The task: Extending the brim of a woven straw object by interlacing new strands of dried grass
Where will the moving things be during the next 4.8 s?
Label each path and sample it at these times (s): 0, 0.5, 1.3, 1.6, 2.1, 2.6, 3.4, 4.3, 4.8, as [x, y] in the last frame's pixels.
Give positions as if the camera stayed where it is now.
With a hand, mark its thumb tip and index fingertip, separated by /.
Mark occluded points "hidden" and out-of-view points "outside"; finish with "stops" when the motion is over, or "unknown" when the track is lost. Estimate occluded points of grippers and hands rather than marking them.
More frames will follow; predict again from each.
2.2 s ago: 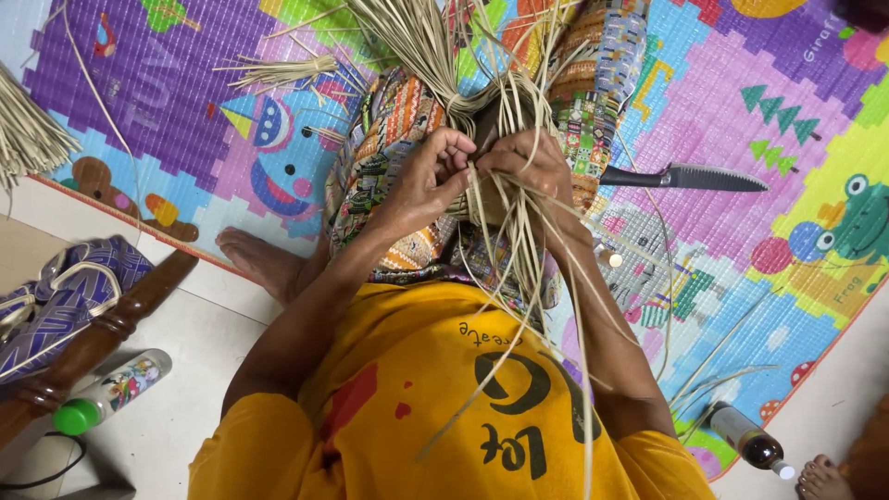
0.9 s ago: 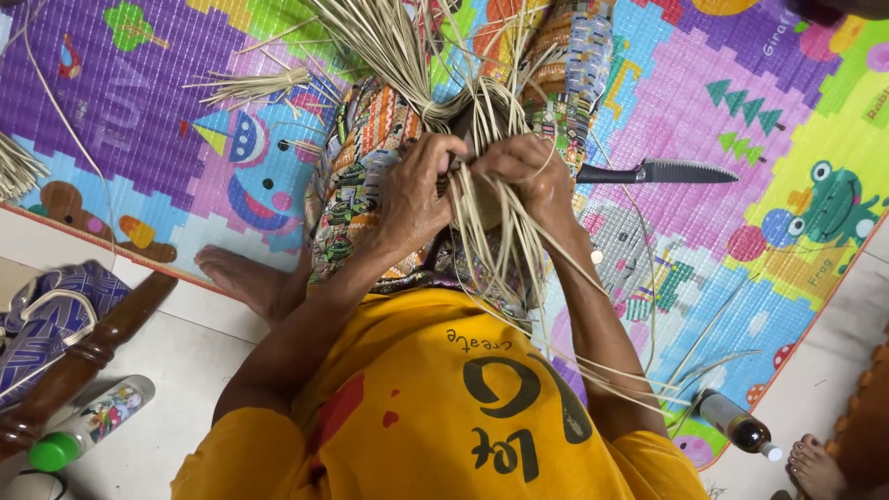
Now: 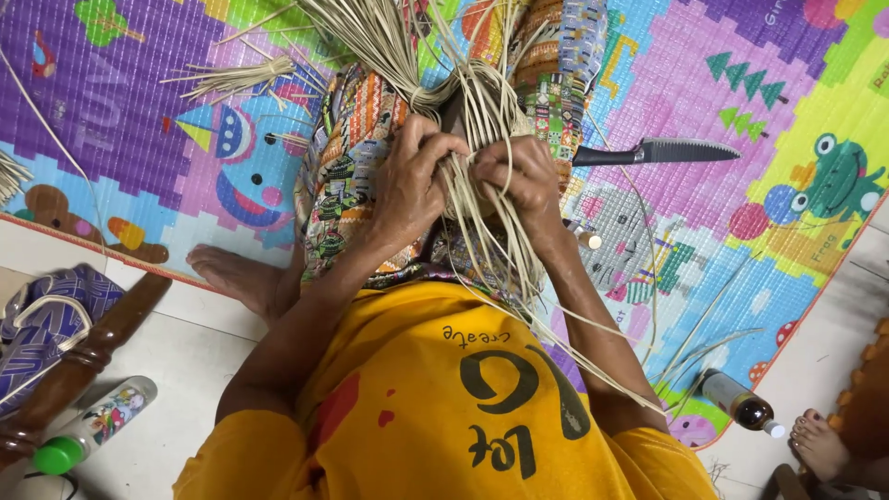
woven straw object with loose strands: [469, 167] [477, 172] [494, 157] [476, 165] [460, 172] [488, 150] stops
left hand: [435, 155]/[459, 155] [462, 160]/[449, 103] [468, 152]/[487, 84] [452, 173]/[461, 111] [441, 146]/[431, 137] [462, 151]/[468, 135] [479, 147]/[478, 119] [482, 141]/[484, 135] [498, 139]/[487, 132]
right hand: [468, 172]/[471, 170] [507, 108]/[512, 102] [549, 137]/[563, 133] [492, 151]/[483, 139] [453, 124]/[445, 124] [501, 153]/[489, 149] [483, 138]/[491, 133] [493, 163]/[501, 143] [498, 166]/[502, 151]

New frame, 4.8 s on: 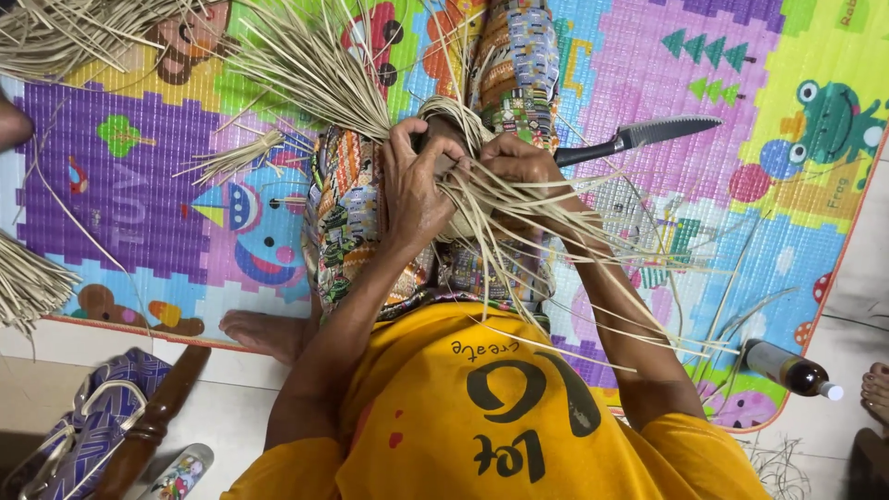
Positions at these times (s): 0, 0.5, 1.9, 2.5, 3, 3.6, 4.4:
left hand: [467, 166]/[453, 162] [449, 174]/[455, 160] [459, 172]/[451, 172] [458, 165]/[459, 162] [453, 171]/[463, 158] [459, 166]/[461, 147] [451, 166]/[458, 150]
right hand: [474, 190]/[475, 176] [482, 178]/[484, 170] [475, 161]/[475, 153] [464, 145]/[469, 144] [488, 171]/[485, 163] [471, 138]/[470, 134] [506, 118]/[499, 124]

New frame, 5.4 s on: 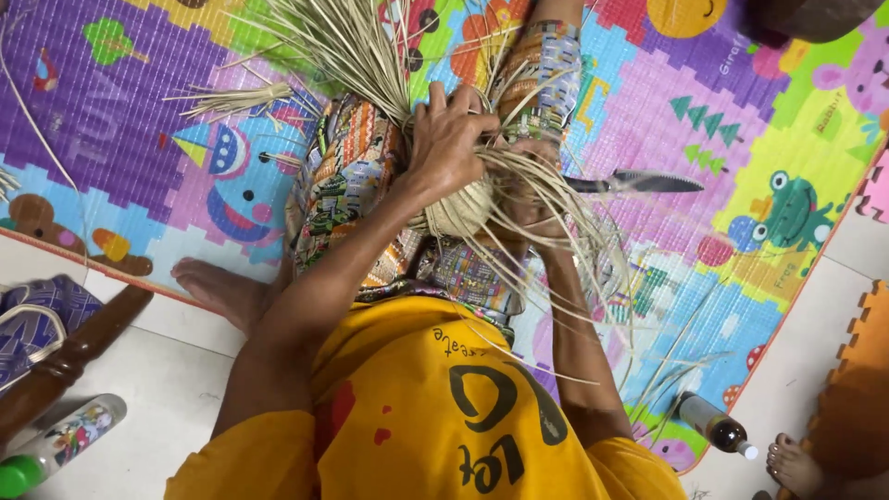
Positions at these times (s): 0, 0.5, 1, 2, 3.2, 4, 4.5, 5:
left hand: [493, 168]/[490, 136] [459, 22]/[458, 40] [432, 26]/[429, 28] [468, 196]/[465, 191] [502, 219]/[499, 219] [505, 216]/[501, 215] [509, 211]/[510, 206] [513, 171]/[509, 171]
right hand: [499, 184]/[504, 166] [506, 326]/[486, 327] [605, 396]/[595, 393] [511, 158]/[511, 158] [502, 167]/[512, 169] [504, 150]/[510, 165] [519, 139]/[516, 147] [533, 144]/[525, 151]

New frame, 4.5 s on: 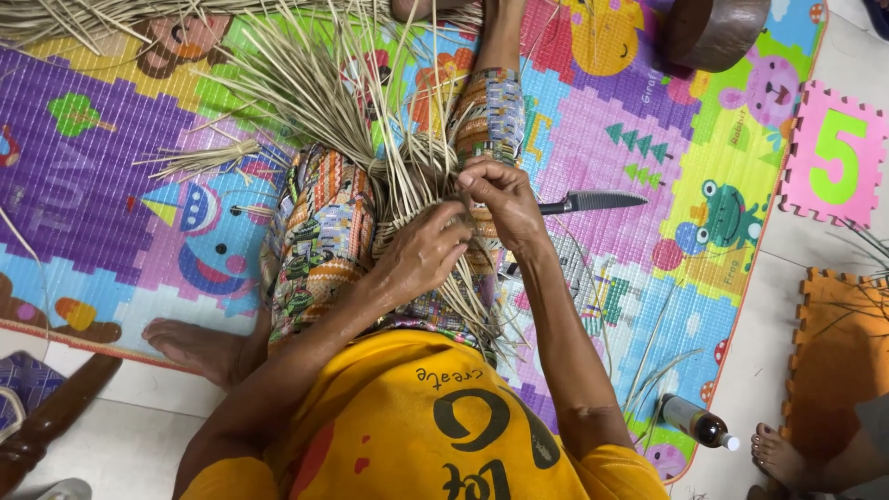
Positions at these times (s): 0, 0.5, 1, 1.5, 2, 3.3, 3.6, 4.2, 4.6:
woven straw object with loose strands: [421, 211] [427, 219] [429, 221] [422, 226] [423, 226] [411, 231] [410, 229] [408, 226] [419, 220]
left hand: [461, 241]/[462, 237] [460, 205]/[456, 205] [347, 213]/[349, 201] [396, 209]/[390, 201] [390, 236]/[385, 235] [389, 235]/[386, 233] [386, 234]/[385, 233] [377, 232]/[381, 228] [379, 231]/[383, 226]
right hand: [461, 176]/[459, 183] [473, 179]/[467, 186] [567, 144]/[567, 153] [459, 220]/[465, 210] [462, 227]/[455, 203] [402, 219]/[419, 224] [399, 213]/[418, 215] [389, 227]/[395, 228] [407, 247]/[404, 243]

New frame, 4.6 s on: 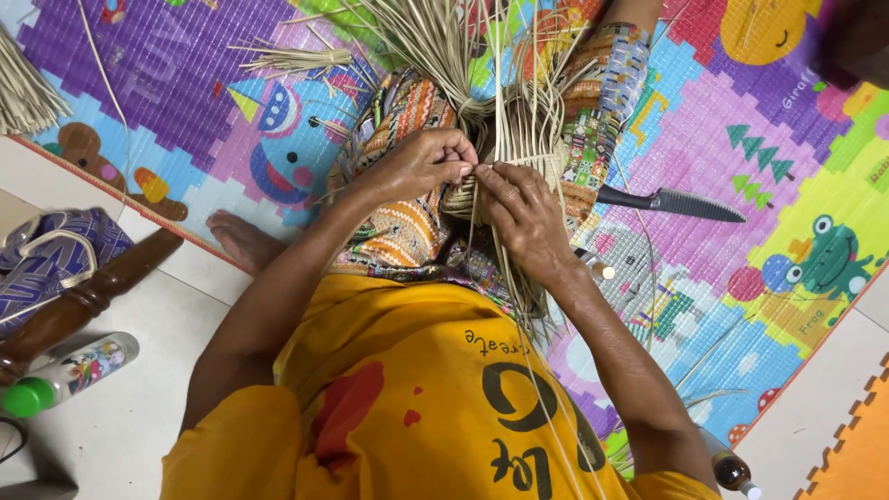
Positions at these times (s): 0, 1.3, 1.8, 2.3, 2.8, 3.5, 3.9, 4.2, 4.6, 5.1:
woven straw object with loose strands: [507, 169] [526, 161] [517, 162] [518, 167] [517, 169] [522, 175] [522, 175] [523, 174] [521, 176] [514, 176]
long thin dried grass strand: hidden hidden [230, 81] [267, 107] [313, 139] [328, 135] stops
left hand: [461, 171]/[466, 166] [334, 149]/[342, 144] [198, 96]/[208, 70] [431, 160]/[437, 142] [475, 184]/[493, 162] [494, 200]/[513, 172] [492, 191]/[507, 181] [486, 198]/[505, 183] [491, 180]/[498, 184] [510, 87]/[499, 99]
right hand: [485, 195]/[484, 191] [491, 203]/[486, 192] [492, 205]/[477, 189] [500, 208]/[481, 191] [503, 210]/[531, 172] [516, 195]/[540, 178] [527, 192]/[533, 180] [515, 198]/[531, 182] [509, 206]/[516, 198] [514, 209]/[515, 199]

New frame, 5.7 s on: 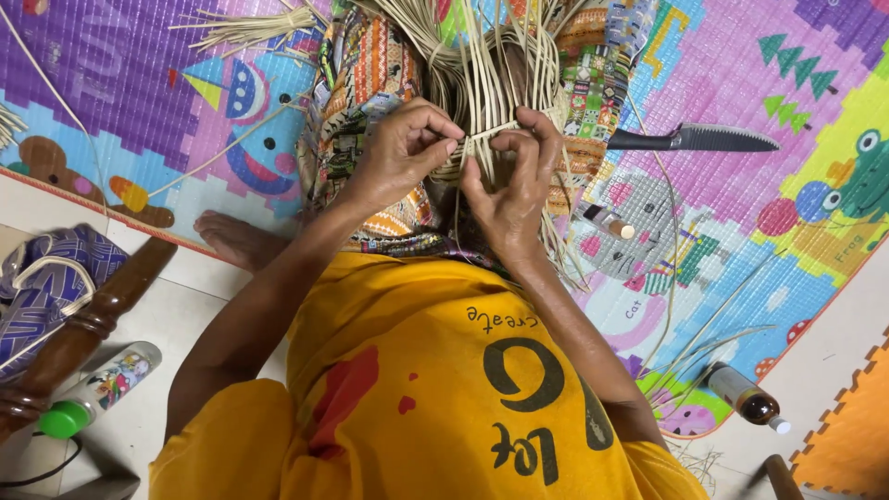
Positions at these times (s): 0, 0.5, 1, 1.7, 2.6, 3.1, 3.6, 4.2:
woven straw object with loose strands: [496, 132] [493, 129] [491, 131] [491, 132] [513, 113] [516, 122] [524, 123] [532, 131]
long thin dried grass strand: [285, 108] [280, 108] [277, 112] [282, 109] [329, 104] [337, 106] [306, 104] [328, 119]
curved dried grass strand: [672, 201] [672, 201] [672, 201] [672, 201] [672, 201] [672, 201] [672, 201] [694, 210]
left hand: [451, 144]/[457, 135] [452, 145]/[458, 136] [452, 153]/[458, 132] [452, 157]/[460, 137] [470, 160]/[476, 146] [475, 127]/[473, 125] [492, 131]/[493, 128] [471, 113]/[465, 104]
right hand: [473, 151]/[494, 149] [474, 143]/[498, 146] [482, 149]/[501, 144] [473, 149]/[498, 147] [466, 157]/[483, 125] [575, 131]/[599, 90] [668, 235]/[675, 243] [665, 240]/[668, 247]

